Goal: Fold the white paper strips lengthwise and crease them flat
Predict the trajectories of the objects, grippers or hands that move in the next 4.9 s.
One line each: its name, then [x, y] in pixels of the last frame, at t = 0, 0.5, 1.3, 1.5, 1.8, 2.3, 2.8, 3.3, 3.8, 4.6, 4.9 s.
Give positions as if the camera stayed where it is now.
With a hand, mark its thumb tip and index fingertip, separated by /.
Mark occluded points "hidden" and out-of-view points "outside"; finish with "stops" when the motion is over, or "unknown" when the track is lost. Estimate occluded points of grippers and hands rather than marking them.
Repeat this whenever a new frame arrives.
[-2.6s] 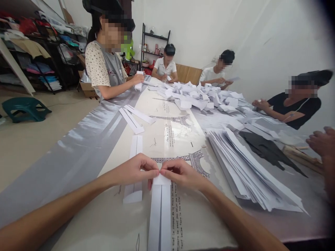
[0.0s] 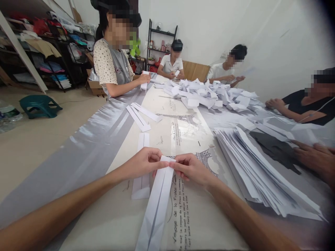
folded white paper strip: [158, 199] [143, 203] [141, 208] [141, 209] [144, 206] [150, 202] [160, 209] [163, 206] [154, 152] [115, 130] [124, 127]
left hand: [169, 163]/[157, 167] [171, 167]/[152, 167] [171, 169]/[154, 171] [171, 171]/[154, 171] [171, 167]/[154, 170] [167, 156]/[161, 167] [166, 164]/[151, 173] [167, 161]/[160, 171] [151, 149]/[156, 147] [113, 134]/[116, 136] [117, 132]/[123, 131]
right hand: [170, 165]/[180, 175] [169, 161]/[170, 167] [170, 159]/[171, 169] [169, 160]/[171, 169] [171, 158]/[177, 169] [173, 161]/[178, 171] [171, 164]/[176, 175] [172, 164]/[175, 174] [177, 150]/[177, 154] [174, 156]/[174, 166] [211, 139]/[210, 136]

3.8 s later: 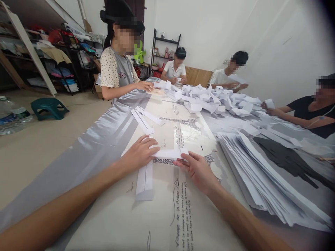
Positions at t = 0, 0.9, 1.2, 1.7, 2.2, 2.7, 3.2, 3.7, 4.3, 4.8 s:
folded white paper strip: [160, 153] [123, 132] [130, 129] [133, 123] stops
white paper sheet: hidden hidden hidden hidden [242, 152] [236, 153] [173, 166] [172, 159] [171, 167] [170, 166]
left hand: [155, 152]/[160, 150] [118, 136]/[121, 138] [122, 135]/[127, 133] [137, 131]/[138, 126] [152, 147]/[155, 145] [154, 139]/[160, 144] [159, 145]/[150, 133] [162, 149]/[157, 136] [162, 145]/[162, 143] [158, 141]/[157, 141]
right hand: [180, 153]/[180, 157] [177, 159]/[177, 169] [214, 143]/[212, 140] [236, 151]/[239, 147] [237, 150]/[239, 150] [220, 147]/[212, 142] [191, 162]/[177, 172] [182, 155]/[168, 158] [172, 166]/[164, 164] [169, 171]/[167, 173]

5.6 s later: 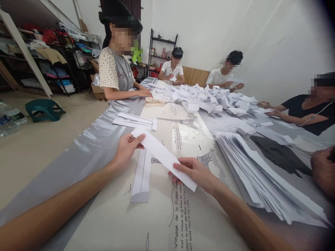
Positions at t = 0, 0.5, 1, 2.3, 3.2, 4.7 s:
white paper sheet: [163, 155] [158, 147] [159, 151] [152, 177] [145, 184] [148, 188]
left hand: [147, 135]/[147, 135] [138, 133]/[136, 135] [141, 136]/[140, 137] [153, 174]/[136, 175] [158, 175]/[144, 178] [163, 188]/[157, 191]
right hand: [173, 165]/[170, 172] [180, 165]/[174, 149] [181, 157]/[174, 153] [174, 168]/[173, 172] [186, 154]/[185, 164] [184, 153]/[183, 162]

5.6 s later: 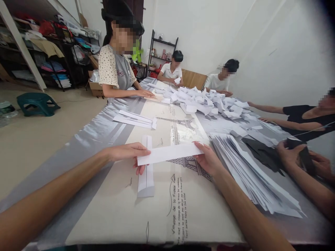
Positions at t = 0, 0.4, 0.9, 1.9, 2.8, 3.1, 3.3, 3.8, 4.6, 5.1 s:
white paper sheet: [171, 153] [169, 148] [167, 159] [165, 158] [156, 171] [156, 170] [156, 170] [157, 172] [157, 171] [157, 170]
left hand: [154, 154]/[143, 172] [149, 140]/[140, 157] [147, 144]/[142, 148] [157, 155]/[158, 144] [152, 152]/[152, 141] [152, 151]/[152, 141] [152, 152]/[153, 141] [151, 152]/[153, 152] [153, 160]/[158, 159] [153, 158]/[163, 159]
right hand: [196, 142]/[191, 145] [193, 144]/[190, 146] [181, 160]/[183, 164] [180, 166]/[163, 157] [163, 182]/[157, 178] unknown

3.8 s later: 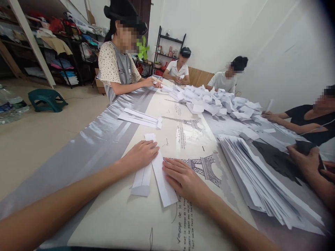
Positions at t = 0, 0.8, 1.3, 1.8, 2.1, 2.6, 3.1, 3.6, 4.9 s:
white paper sheet: [162, 174] [162, 173] [162, 172] [162, 162] [162, 152] [164, 155] [175, 148] [188, 170] [179, 189]
folded white paper strip: [143, 173] [143, 173] [143, 173] [143, 173] [143, 173] [143, 173] [143, 173] [143, 173] [165, 185]
left hand: [156, 152]/[158, 152] [158, 161]/[163, 160] [158, 159]/[168, 160] [158, 152]/[156, 158] [155, 146]/[150, 151] [152, 146]/[146, 151] [154, 145]/[148, 151] [167, 160]/[154, 171] [172, 174]/[170, 154]
right hand: [168, 177]/[160, 171] [170, 179]/[163, 179] [173, 178]/[167, 180] [183, 163]/[176, 155] [186, 164]/[179, 158] [195, 155]/[200, 168] [213, 141]/[210, 147] [192, 152]/[190, 143] [173, 164]/[167, 151]

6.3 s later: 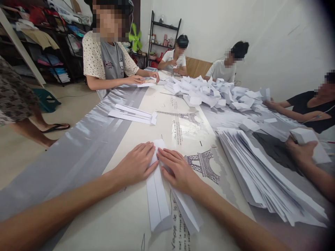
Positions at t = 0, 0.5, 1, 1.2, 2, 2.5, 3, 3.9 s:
white paper sheet: [178, 192] [178, 189] [172, 179] [169, 179] [166, 173] [160, 168] [158, 165] [158, 163]
folded white paper strip: [157, 191] [157, 189] [151, 185] [149, 184] [149, 184] [146, 179] stops
left hand: [158, 162]/[157, 149] [157, 162]/[157, 150] [156, 159]/[152, 149] [154, 155]/[149, 150] [154, 156]/[148, 149] [149, 153]/[145, 144] [153, 157]/[143, 144] [153, 158]/[143, 145]
right hand: [164, 167]/[155, 154] [164, 167]/[155, 154] [166, 169]/[158, 158] [163, 176]/[156, 161] [163, 176]/[152, 169] [162, 182]/[155, 169] [163, 179]/[153, 177] [173, 179]/[162, 176]

